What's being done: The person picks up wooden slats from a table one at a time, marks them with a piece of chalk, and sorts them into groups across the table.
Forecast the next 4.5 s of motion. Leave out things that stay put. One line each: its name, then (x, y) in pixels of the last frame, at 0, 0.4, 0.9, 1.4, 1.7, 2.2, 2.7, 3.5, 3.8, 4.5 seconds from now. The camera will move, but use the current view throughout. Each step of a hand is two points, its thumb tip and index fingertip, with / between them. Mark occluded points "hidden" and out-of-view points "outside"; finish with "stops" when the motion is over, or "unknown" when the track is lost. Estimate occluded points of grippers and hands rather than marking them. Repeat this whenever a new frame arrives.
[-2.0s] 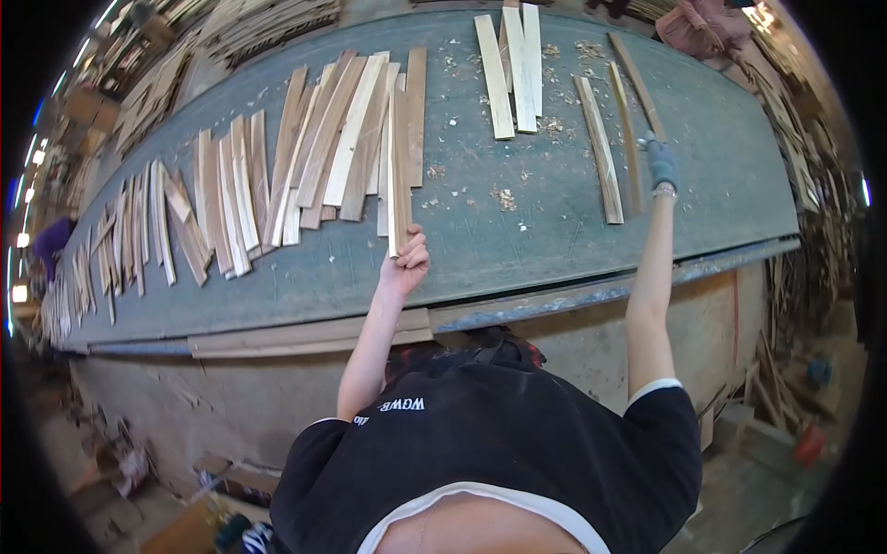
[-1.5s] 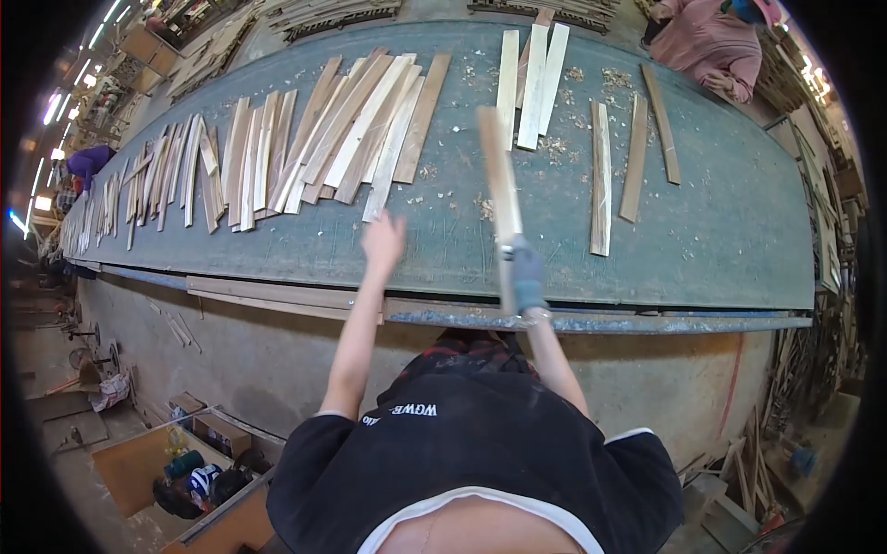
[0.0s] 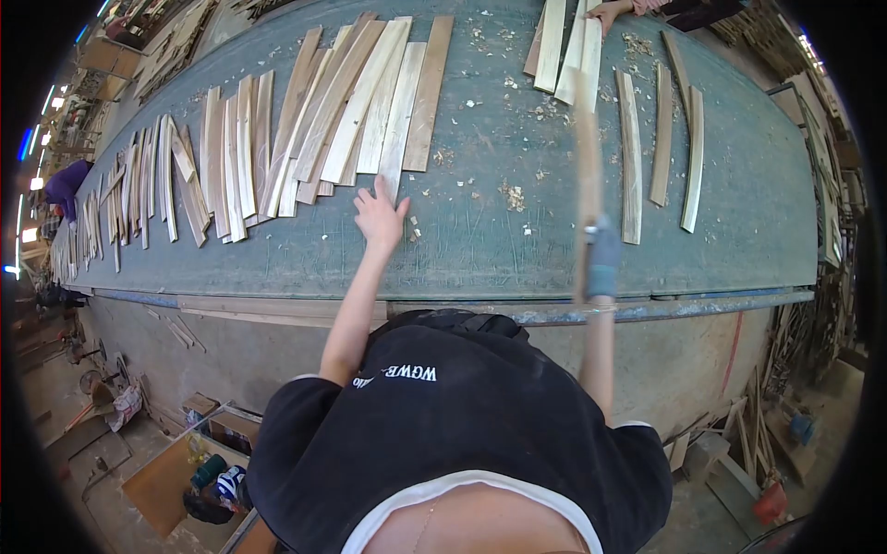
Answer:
narrow tan wooden slat: (586, 201) (686, 161) stops
pale wooden slat: (402, 118) (407, 147) (452, 188) (508, 79) (505, 76) (505, 76) hidden hidden hidden hidden
brown wooden slat: (428, 93) (428, 93) (428, 93) (428, 84) (435, 136) (529, 181) (629, 150) (571, 145) (571, 159) (571, 159)
pale streaked wooden slat: (631, 157) (631, 157) (631, 157) (631, 157) (631, 157) (631, 157) (614, 150) (585, 138) (587, 146) (587, 146)
cream wooden slat: (366, 100) (366, 100) (366, 100) (366, 100) (366, 100) (366, 100) (366, 100) (375, 101) (473, 130) (483, 144)
orange-brown wooden slat: (338, 101) (338, 101) (338, 101) (338, 101) (338, 101) (338, 101) (338, 101) (338, 101) (338, 101) (314, 128)
left hand: (407, 199)/(381, 184) (392, 193)/(429, 188) (461, 253)/(454, 254) (430, 157)/(402, 133) (450, 201)/(459, 205) (401, 171)/(387, 178) (342, 159)/(318, 145) (373, 154)/(380, 157) (459, 223)/(462, 226) (281, 185)/(315, 183)
right hand: (603, 220)/(588, 226) (627, 180)/(622, 183) (472, 197)/(471, 213) (510, 104)/(519, 116) (467, 145)/(451, 157) (552, 250)/(550, 253) (622, 217)/(630, 220) (582, 187)/(586, 198) (501, 170)/(501, 167) (410, 205)/(397, 214)

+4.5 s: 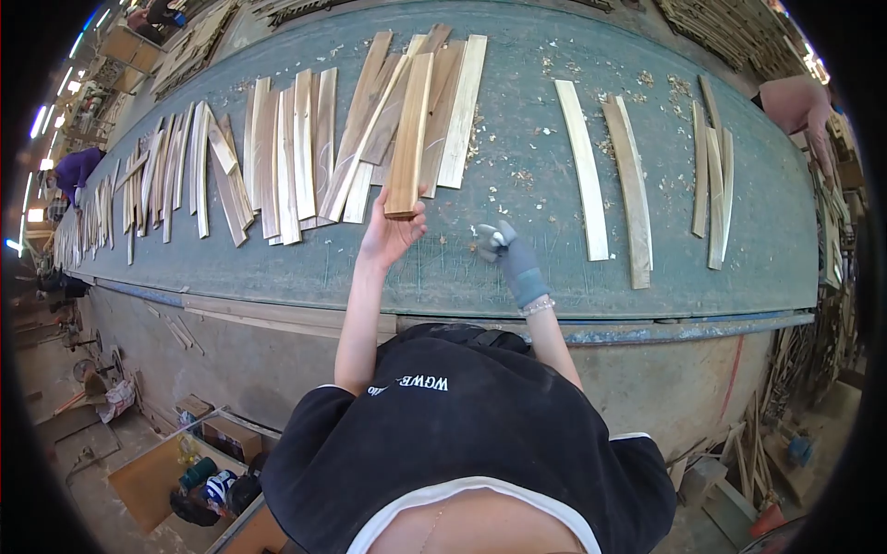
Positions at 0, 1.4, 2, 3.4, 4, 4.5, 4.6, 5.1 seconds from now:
orange-brown wooden slat: (409, 134) (437, 181) (460, 193) (583, 108) (583, 108) hidden hidden hidden
brown slat with pale edge: hidden (584, 199) (591, 205) (601, 243) (582, 233) (577, 227) (583, 229) (617, 204)
left hand: (383, 187)/(423, 190) (442, 223)/(460, 245) (446, 229)/(473, 253) (573, 267)/(601, 287) (557, 252)/(582, 275) (554, 249)/(573, 260) (575, 257)/(589, 275) (467, 174)/(439, 149)
right hand: (503, 224)/(487, 232) (622, 265)/(600, 284) (620, 278)/(602, 298) (625, 286)/(613, 268) (582, 213)/(585, 209) (600, 261)/(594, 263) (618, 259)/(598, 263) (630, 260)/(628, 264)

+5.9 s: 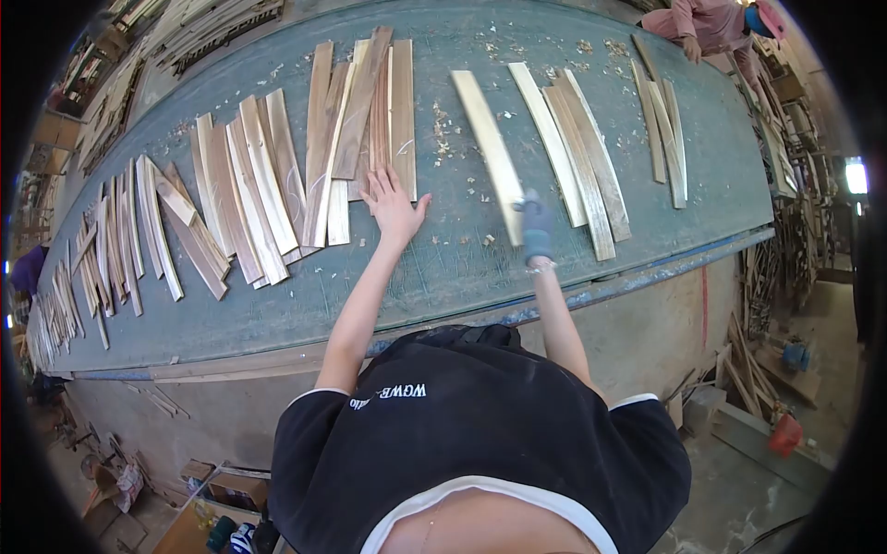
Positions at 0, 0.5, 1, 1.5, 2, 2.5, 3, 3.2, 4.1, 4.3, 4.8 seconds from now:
cream wooden slat: (488, 155) (543, 159) stops
brown wooden slat: (403, 118) (427, 150) (551, 172) (631, 167) (631, 167) (631, 167) (631, 167) (631, 167) hidden hidden hidden
dark brown wooden slat: (362, 101) (362, 101) (360, 99) (357, 94) (379, 189) (445, 199) (450, 200) (452, 209) (504, 181) (522, 154) (532, 167)
thin two-tone wooden slat: (334, 150) (334, 150) (334, 150) (334, 150) (334, 150) (334, 150) (334, 150) (334, 150) (334, 150) (316, 161) (397, 188)
pale yellow wooden slat: hidden hidden hidden (335, 183) (335, 183) hidden hidden hidden hidden hidden (314, 165)
left hand: (426, 195)/(390, 173) (438, 230)/(423, 233) (358, 168)/(341, 152) (344, 165)/(330, 144) (389, 272)/(400, 280) (381, 249)/(361, 229) (461, 284)/(454, 256) (458, 293)/(451, 270) (358, 223)/(329, 205) (340, 221)/(311, 206) (371, 251)/(344, 230)
right hand: (529, 195)/(521, 200) (453, 183)/(435, 195) (591, 234)/(579, 246) (637, 191)/(636, 194) (401, 212)/(384, 227) (466, 244)/(449, 256) (469, 239)/(458, 228) (485, 178)/(480, 187) (515, 219)/(513, 226) (521, 205)/(522, 214) (448, 225)/(435, 241)

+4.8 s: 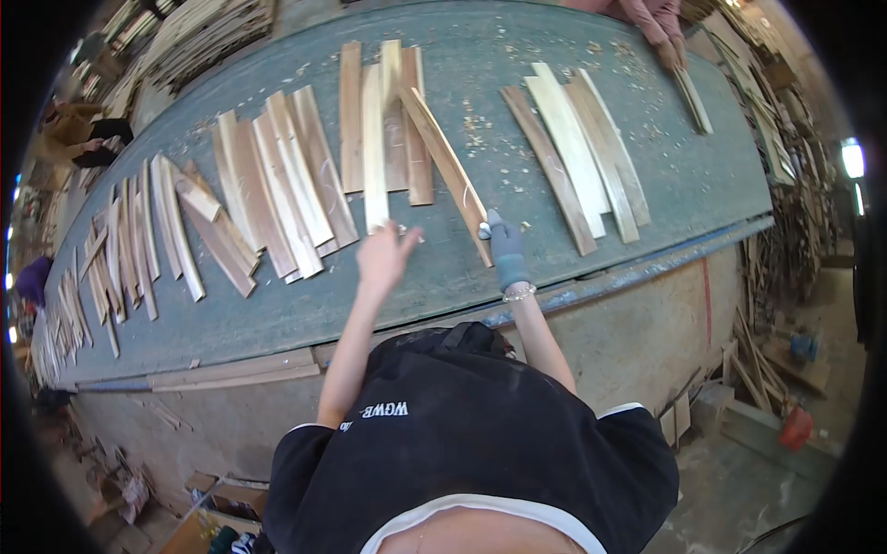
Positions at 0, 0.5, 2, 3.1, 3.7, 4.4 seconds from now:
thin two-tone wooden slat: (450, 173) (656, 144) (661, 136) (661, 136) (661, 136) hidden
pale yellow wooden slat: (374, 145) (390, 154) (455, 167) (427, 183) (447, 37) (449, 36)
reddish wooden slat: (419, 138) (419, 138) (444, 165) (421, 195) (442, 49) (444, 37)
cream and brown wooden slat: (394, 114) (394, 114) (394, 114) (394, 114) (380, 105) (353, 91)
left hand: (419, 237)/(390, 219) (401, 211)/(416, 208) (408, 201)/(391, 189) (410, 226)/(398, 235) (386, 153)/(373, 144) (350, 134)/(378, 156)
right hand: (493, 211)/(479, 228) (649, 182)/(645, 186) (476, 189)/(448, 196) (451, 213)/(440, 225) (457, 51)/(454, 68) (353, 121)/(362, 118)

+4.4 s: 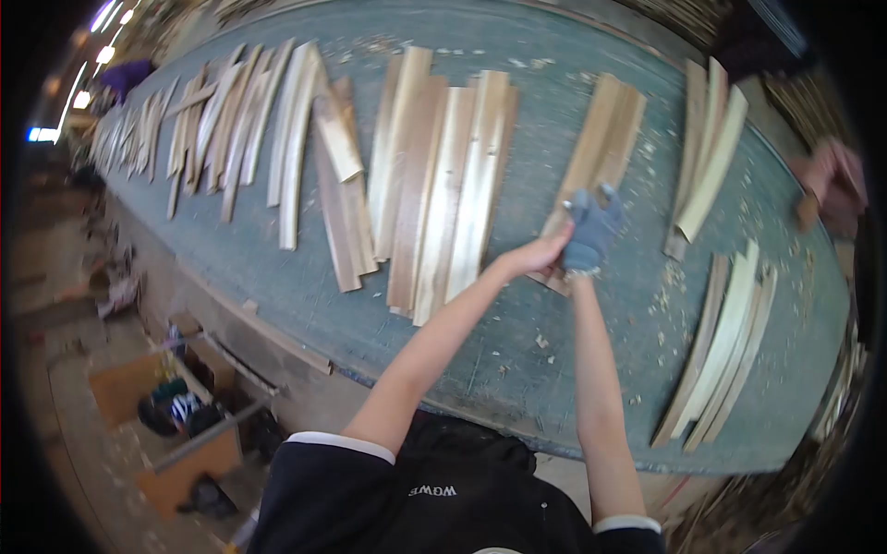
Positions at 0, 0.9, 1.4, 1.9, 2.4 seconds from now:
light brown wooden slat: (579, 163) (570, 186) (568, 195) (557, 202) (557, 202)
cream and brown wooden slat: (607, 173) (578, 202) (564, 230) (518, 275) (282, 422)
left hand: (571, 222)/(575, 255) (564, 217)/(583, 249) (568, 219)/(583, 244) outside outside/(315, 551)
right hand: (578, 198)/(587, 198) (570, 187)/(581, 187) (569, 188)/(582, 186) (578, 206)/(582, 209) (420, 315)/(431, 310)

